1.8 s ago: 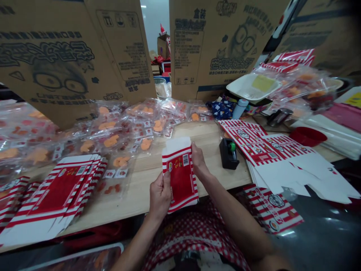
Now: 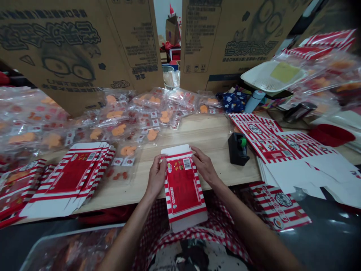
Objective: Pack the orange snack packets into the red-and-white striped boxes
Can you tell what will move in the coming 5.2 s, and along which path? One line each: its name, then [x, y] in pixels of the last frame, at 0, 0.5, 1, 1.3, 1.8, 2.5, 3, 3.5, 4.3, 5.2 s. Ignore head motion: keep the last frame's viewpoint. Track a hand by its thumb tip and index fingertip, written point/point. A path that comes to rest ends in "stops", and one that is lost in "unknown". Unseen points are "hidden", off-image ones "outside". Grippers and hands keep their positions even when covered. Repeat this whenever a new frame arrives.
red-and-white striped box: [183, 185] [187, 190] [188, 197] [190, 197] [190, 199] [189, 197] [187, 197] [190, 196] [189, 195] [188, 199]
left hand: [167, 159]/[167, 157] [170, 160]/[170, 157] [179, 171]/[177, 170] [183, 168]/[180, 160] [178, 171]/[181, 166] [176, 177]/[180, 168] [177, 166]/[178, 168] [178, 168]/[182, 169] [178, 168]/[182, 165] [174, 175]/[178, 174]
right hand: [192, 156]/[188, 148] [200, 159]/[197, 151] [201, 169]/[201, 171] [203, 168]/[198, 167] [204, 171]/[204, 171] [204, 173]/[202, 172] [202, 172]/[200, 172] [205, 171]/[205, 169] [203, 170]/[204, 168] [205, 172]/[204, 174]

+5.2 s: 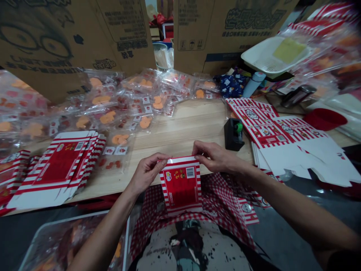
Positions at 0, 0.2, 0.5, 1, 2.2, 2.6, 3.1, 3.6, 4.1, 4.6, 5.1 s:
red-and-white striped box: [182, 185] [182, 186] [181, 186] [180, 186] [183, 134] [192, 142] [196, 143] [195, 146] [189, 147] [187, 147] [191, 145]
left hand: [167, 162]/[171, 161] [168, 169]/[172, 161] [168, 160]/[173, 159] [167, 167]/[175, 162] [168, 139]/[172, 123] [185, 136]/[188, 130] [188, 141]/[192, 136] [188, 144]/[189, 143] [188, 149]/[186, 141] [191, 148]/[185, 130] [196, 141]/[194, 143]
right hand: [199, 159]/[198, 160] [198, 164]/[199, 165] [196, 162]/[197, 161] [194, 164]/[195, 162] [242, 137]/[238, 132] [240, 136]/[240, 138] [243, 134]/[245, 136] [242, 144]/[242, 147] [196, 143]/[195, 122] [195, 144]/[193, 127] [195, 146]/[202, 120]

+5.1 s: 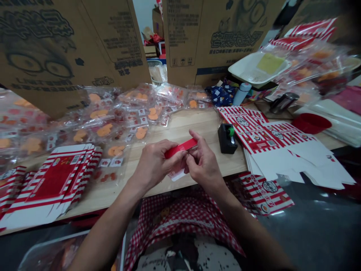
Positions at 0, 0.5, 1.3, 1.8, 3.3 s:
red-and-white striped box: [180, 156] [169, 165] [165, 187] [158, 181] [156, 189]
clear packet with orange snack: [138, 135] [138, 135] [136, 136] [194, 149] [199, 154]
left hand: [184, 153]/[182, 155] [154, 161]/[144, 146] [161, 211]/[164, 177] [153, 204]/[156, 173] [166, 182]/[157, 159]
right hand: [184, 157]/[190, 132] [213, 157]/[209, 151] [145, 150]/[135, 141] [194, 148]/[190, 143] [206, 139]/[209, 141]

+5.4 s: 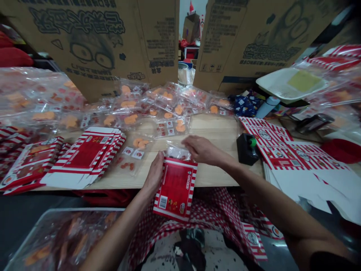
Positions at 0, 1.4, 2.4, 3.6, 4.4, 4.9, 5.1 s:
red-and-white striped box: hidden [191, 187] [192, 190] [196, 160] [224, 151] stops
right hand: [185, 152]/[179, 151] [203, 161]/[201, 152] [203, 168]/[204, 169] [205, 161]/[201, 163] [252, 147]/[253, 150] unknown

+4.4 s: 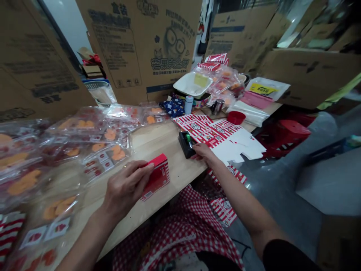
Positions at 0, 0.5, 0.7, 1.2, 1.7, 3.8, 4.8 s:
red-and-white striped box: [155, 175] [144, 175] [131, 178] [121, 183] [127, 177] hidden hidden
red-and-white striped box: outside outside outside outside outside outside [120, 186]
left hand: [147, 174]/[153, 170] [146, 173]/[149, 174] [143, 176]/[148, 176] [142, 180]/[136, 173] [142, 178]/[149, 171] outside [127, 206]/[119, 192]

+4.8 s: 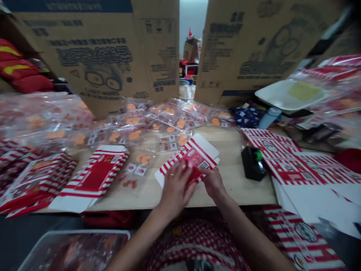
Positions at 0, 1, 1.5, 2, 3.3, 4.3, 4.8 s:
red-and-white striped box: [188, 163] [200, 187] [204, 179] [199, 175] [194, 202] [196, 211] [196, 209]
left hand: [188, 180]/[186, 166] [197, 182]/[193, 179] [194, 176]/[196, 187] [190, 174]/[190, 177] unknown
right hand: [196, 169]/[197, 163] [205, 169]/[204, 172] [222, 152]/[212, 160] [219, 149]/[211, 163] [207, 170]/[203, 161] [206, 178]/[203, 177] [206, 178]/[208, 181]

